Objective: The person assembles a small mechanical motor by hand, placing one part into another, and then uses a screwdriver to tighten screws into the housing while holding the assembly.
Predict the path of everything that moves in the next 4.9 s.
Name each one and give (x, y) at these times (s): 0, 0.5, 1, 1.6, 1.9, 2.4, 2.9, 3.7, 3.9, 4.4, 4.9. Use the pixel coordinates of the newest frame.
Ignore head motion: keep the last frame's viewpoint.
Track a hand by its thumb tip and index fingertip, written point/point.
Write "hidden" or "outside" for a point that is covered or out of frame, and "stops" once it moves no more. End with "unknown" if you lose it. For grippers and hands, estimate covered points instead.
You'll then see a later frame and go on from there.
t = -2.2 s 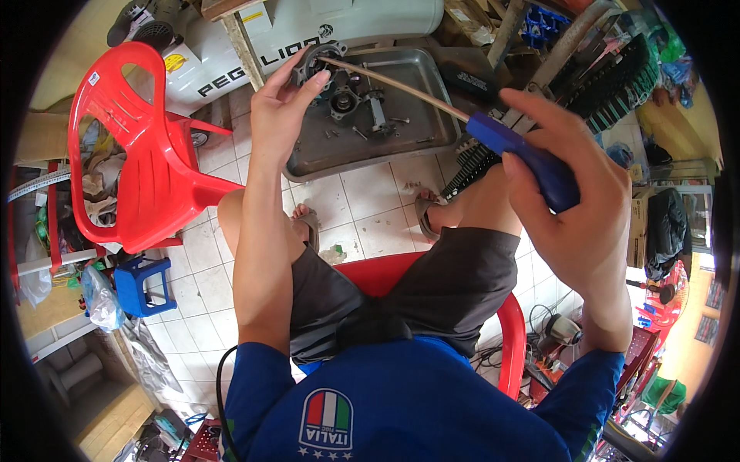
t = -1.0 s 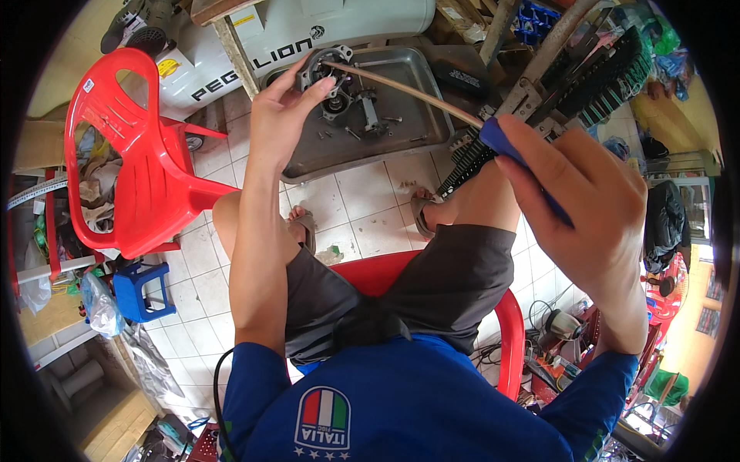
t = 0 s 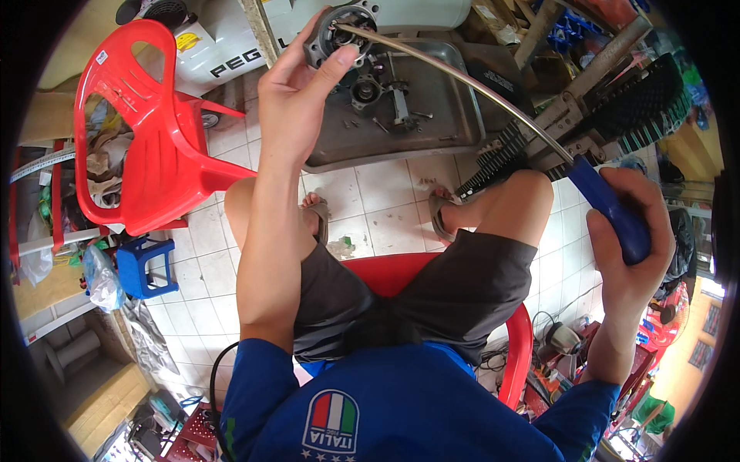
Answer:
round metal motor end cap: (342, 35) (328, 32) (321, 31) (330, 33) (333, 34) (336, 37) (374, 48) (380, 48) stops
long blue-handled screwdriver: (526, 120) (524, 127) (509, 125) (520, 130) (526, 132) (512, 131) (565, 99) (521, 184) (514, 178) (512, 171) (514, 171)
left hand: (339, 52)/(321, 18) (330, 52)/(306, 17) (338, 54)/(305, 6) (330, 52)/(308, 15) (333, 54)/(313, 17) (333, 52)/(320, 21) (343, 66)/(368, 31) (387, 87)/(359, 16) (384, 91)/(359, 19) (388, 91)/(366, 16) (387, 91)/(368, 18)
right hand: (594, 216)/(607, 174) (616, 210)/(600, 173) (590, 227)/(576, 185) (602, 223)/(586, 180) (601, 237)/(602, 183) (587, 243)/(590, 200) (599, 170)/(584, 144) (584, 277)/(580, 240) (574, 272)/(576, 240) (572, 268)/(574, 233) (572, 267)/(575, 232)

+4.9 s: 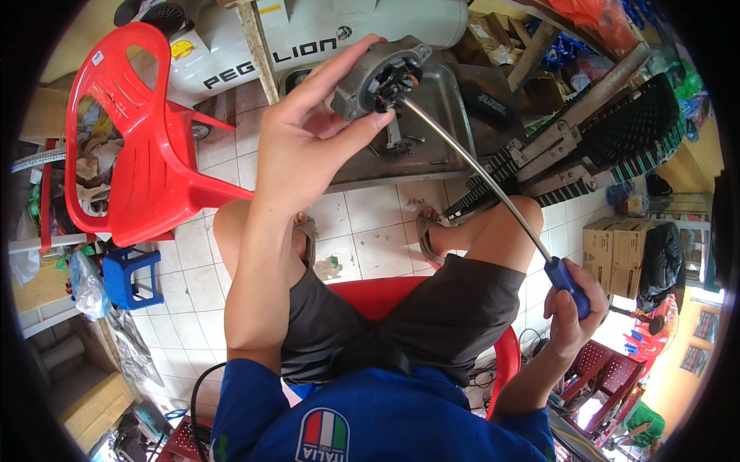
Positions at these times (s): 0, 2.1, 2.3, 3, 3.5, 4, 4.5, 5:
round metal motor end cap: (384, 80) (372, 74) (369, 75) (364, 62) (362, 68) (341, 64) (360, 86) (370, 87)
long blue-handled screwdriver: (506, 201) (541, 191) (542, 190) (534, 187) (530, 190) (523, 188) (517, 188) (515, 191)
left hand: (385, 121)/(370, 42) (334, 123)/(365, 49) (331, 123)/(363, 47) (369, 116)/(342, 33) (367, 133)/(333, 36) (296, 103)/(347, 46) (372, 160)/(339, 39) (396, 128)/(339, 34)
right hand: (561, 296)/(565, 260) (579, 288)/(577, 255) (581, 287)/(575, 254) (574, 281)/(568, 251) (571, 279)/(564, 250) (566, 277)/(561, 249) (563, 274)/(557, 246) (559, 274)/(554, 246)

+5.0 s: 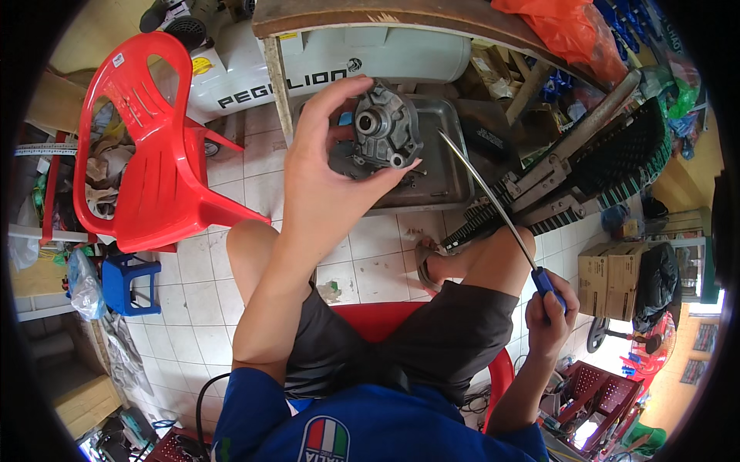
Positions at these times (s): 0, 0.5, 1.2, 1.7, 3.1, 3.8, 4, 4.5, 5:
round metal motor end cap: (386, 127) (354, 115) (349, 117) (321, 109) (333, 126) (366, 139) (369, 134) (394, 119) (389, 132)
long blue-handled screwdriver: (509, 221) (487, 199) (447, 166) (448, 169) hidden hidden hidden hidden hidden
left hand: (406, 164)/(364, 79) (345, 116)/(367, 100) (333, 104)/(360, 103) (285, 105)/(320, 97) (304, 117)/(333, 113) (350, 140)/(353, 125) (360, 139)/(356, 118) (348, 138)/(338, 116) (378, 168)/(357, 133)
right hand: (549, 296)/(545, 271) (511, 246)/(514, 230) (454, 197)/(463, 188) (446, 200)/(454, 184) (442, 180)/(464, 163) (374, 152)/(374, 124) (371, 151)/(375, 117) (394, 135)/(410, 101) (384, 152)/(397, 113)

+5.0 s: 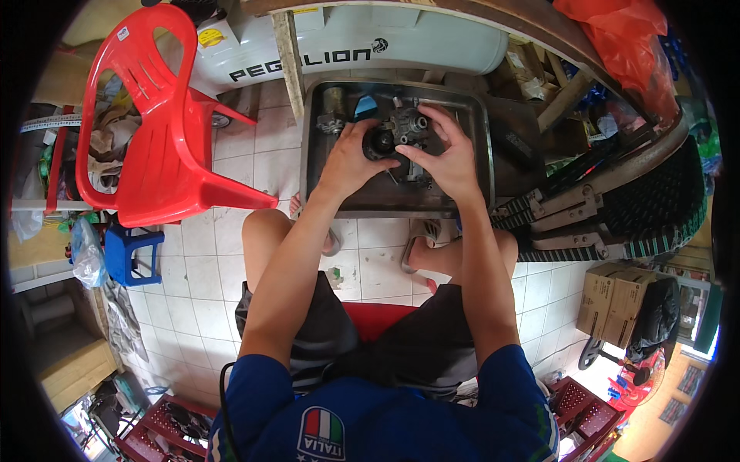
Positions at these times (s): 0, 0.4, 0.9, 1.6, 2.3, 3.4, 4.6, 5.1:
round metal motor end cap: (409, 127) (402, 131) (397, 132) (387, 139) (389, 141) (389, 147) (391, 143) (399, 137)
dark cylindrical motor body: (380, 142) (376, 142) (372, 143) (364, 145) (364, 147) stops
left hand: (393, 164)/(375, 122) (390, 162)/(374, 124) (387, 164)/(372, 126) (379, 161)/(368, 127) (375, 160)/(366, 137) (376, 171)/(370, 139) (371, 165)/(369, 131) (380, 167)/(371, 138)
right hand: (402, 149)/(421, 107) (397, 152)/(413, 111) (390, 154)/(405, 113) (388, 161)/(397, 116) (387, 163)/(400, 119) (387, 171)/(395, 134) (385, 166)/(397, 131) (390, 155)/(407, 124)

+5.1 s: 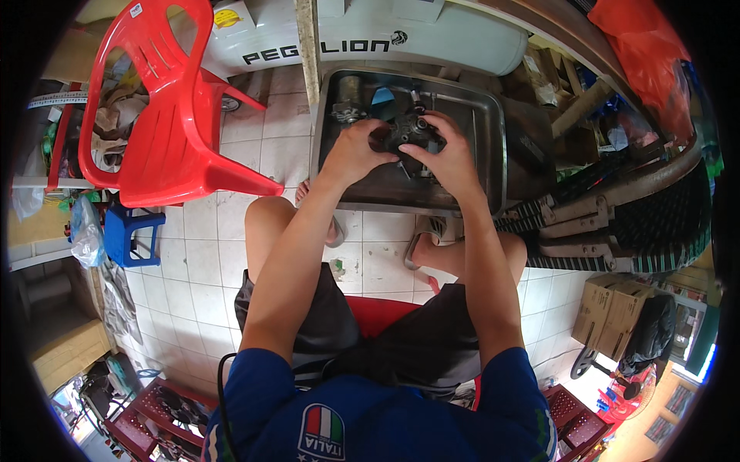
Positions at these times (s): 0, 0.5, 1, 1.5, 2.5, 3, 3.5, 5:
round metal motor end cap: (415, 132) (414, 128) (422, 110) (420, 110) (431, 117) (423, 115) stops
dark cylindrical motor body: (385, 140) (396, 139) (412, 131) (409, 134) (415, 138) (411, 138) stops
left hand: (394, 160)/(387, 130) (406, 156)/(391, 129) (418, 150)/(406, 118) (417, 151)/(404, 125) (416, 157)/(406, 133) (416, 157)/(404, 131) (414, 155)/(406, 128) (410, 154)/(399, 125)
right hand: (405, 149)/(424, 119) (405, 145)/(423, 117) (453, 118)/(447, 107) (455, 124)/(450, 113) (468, 116)/(459, 98) (453, 125)/(450, 109) (439, 138)/(447, 102) (438, 125)/(434, 108)

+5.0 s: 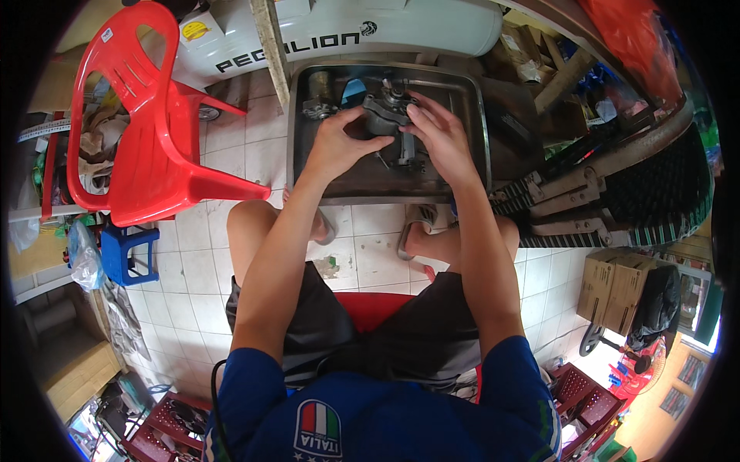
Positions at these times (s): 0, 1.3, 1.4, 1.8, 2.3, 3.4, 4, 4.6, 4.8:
round metal motor end cap: (391, 102) (383, 128) (381, 128) (380, 130) (382, 125) (378, 120) (363, 101) (386, 96) (406, 101)
dark cylindrical motor body: (382, 125) (382, 141) (379, 141) (380, 143) (381, 140) (377, 134) (382, 124) (389, 124) (405, 133)
left hand: (386, 143)/(372, 116) (367, 117)/(366, 122) (367, 118)/(365, 122) (366, 121)/(365, 124) (364, 116)/(363, 125) (357, 112)/(359, 118) (330, 98)/(341, 100) (344, 101)/(355, 109) (353, 100)/(375, 108)
right hand: (409, 111)/(405, 94) (399, 122)/(395, 126) (398, 122)/(394, 126) (397, 125)/(393, 125) (401, 121)/(397, 127) (402, 117)/(394, 123) (376, 144)/(388, 102) (372, 132)/(394, 100) (391, 127)/(395, 110)

